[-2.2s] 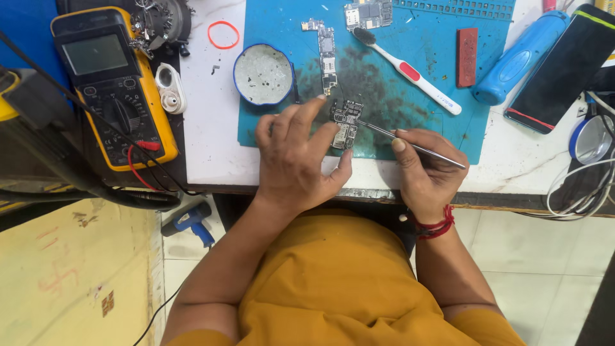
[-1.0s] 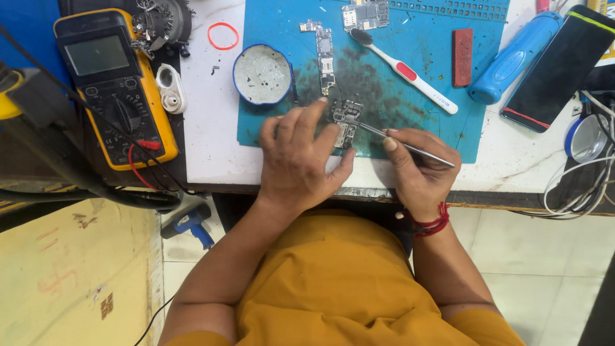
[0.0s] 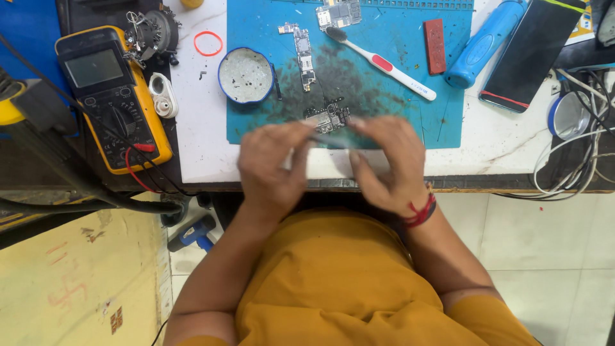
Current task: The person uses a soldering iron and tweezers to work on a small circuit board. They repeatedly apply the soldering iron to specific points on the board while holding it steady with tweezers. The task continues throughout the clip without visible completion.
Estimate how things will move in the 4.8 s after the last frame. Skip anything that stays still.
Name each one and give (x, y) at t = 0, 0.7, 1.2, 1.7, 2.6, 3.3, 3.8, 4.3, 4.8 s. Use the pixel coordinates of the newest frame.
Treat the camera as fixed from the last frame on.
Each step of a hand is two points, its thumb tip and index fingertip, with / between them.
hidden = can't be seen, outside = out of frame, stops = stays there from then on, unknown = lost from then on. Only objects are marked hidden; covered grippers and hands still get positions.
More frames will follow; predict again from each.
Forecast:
metal tweezers: (327, 140) (268, 115) (277, 115) (274, 110) (291, 105) stops
green soldering iron: hidden hidden hidden hidden (404, 142) (393, 149) (394, 148) stops
small black circuit board: (327, 118) (327, 118) (327, 118) (327, 118) (334, 109) stops
left hand: (307, 139)/(311, 125) (300, 118)/(289, 104) (310, 117)/(300, 106) (309, 115)/(301, 104) (318, 107)/(315, 103) stops
right hand: (356, 150)/(357, 120) (519, 110)/(523, 95) unknown

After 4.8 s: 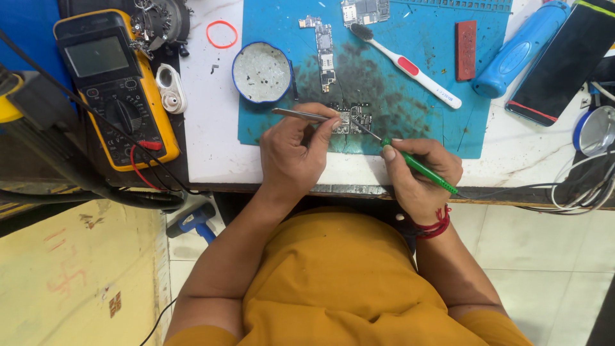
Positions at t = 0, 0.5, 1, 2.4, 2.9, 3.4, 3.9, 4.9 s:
green soldering iron: (406, 159) (405, 161) (405, 161) (405, 160) (416, 161) (407, 166) (407, 166) (407, 172)
right hand: (391, 150)/(397, 145) (391, 150)/(397, 146) (391, 149)/(397, 146) (391, 149)/(398, 146) (401, 150)/(411, 146) (393, 153)/(401, 154) stops

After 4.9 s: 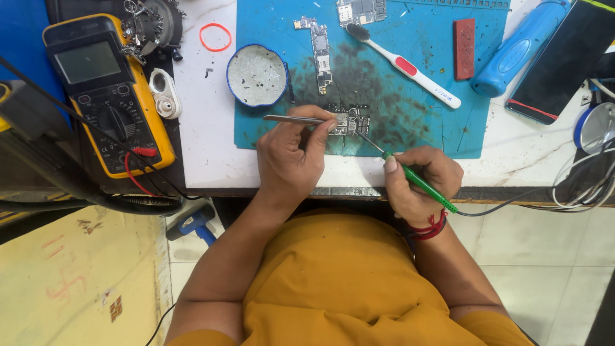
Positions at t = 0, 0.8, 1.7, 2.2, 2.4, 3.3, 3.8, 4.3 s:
green soldering iron: (406, 172) (405, 171) (418, 179) (443, 185) (452, 182) (405, 146) (402, 166) (400, 167)
right hand: (392, 154)/(401, 157) (390, 154)/(399, 157) (409, 169)/(411, 163) (434, 161)/(434, 166) (426, 159)/(424, 148) (391, 140)/(404, 125) (387, 154)/(398, 156) (385, 153)/(395, 155)

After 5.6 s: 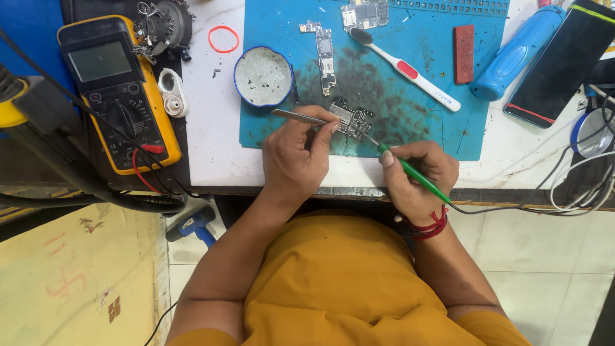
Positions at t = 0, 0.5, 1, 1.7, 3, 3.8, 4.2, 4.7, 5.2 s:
green soldering iron: (406, 167) (409, 167) (409, 166) (411, 168) (420, 163) (390, 140) (398, 151) (400, 168) (399, 169)
right hand: (389, 152)/(396, 153) (392, 153)/(400, 154) (394, 153)/(402, 154) (395, 156)/(404, 158) (401, 150)/(406, 142) (354, 150)/(371, 125) (391, 150)/(400, 134) (386, 153)/(396, 154) (384, 154)/(393, 155)

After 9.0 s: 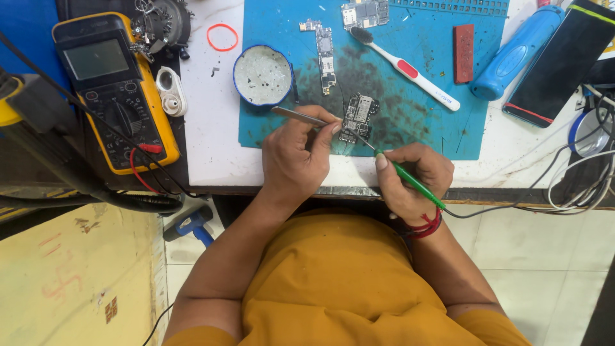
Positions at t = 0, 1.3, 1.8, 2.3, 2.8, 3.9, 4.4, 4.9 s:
green soldering iron: (397, 169) (401, 172) (402, 156) (380, 132) (380, 126) (395, 178) stops
small black circuit board: (357, 118) (357, 120) (359, 121) (345, 116) (345, 113) (345, 122) stops
right hand: (383, 157)/(390, 160) (389, 156)/(397, 161) (378, 147)/(386, 129) (375, 129)/(366, 105) (349, 140)/(370, 104) (383, 163)/(393, 164) stops

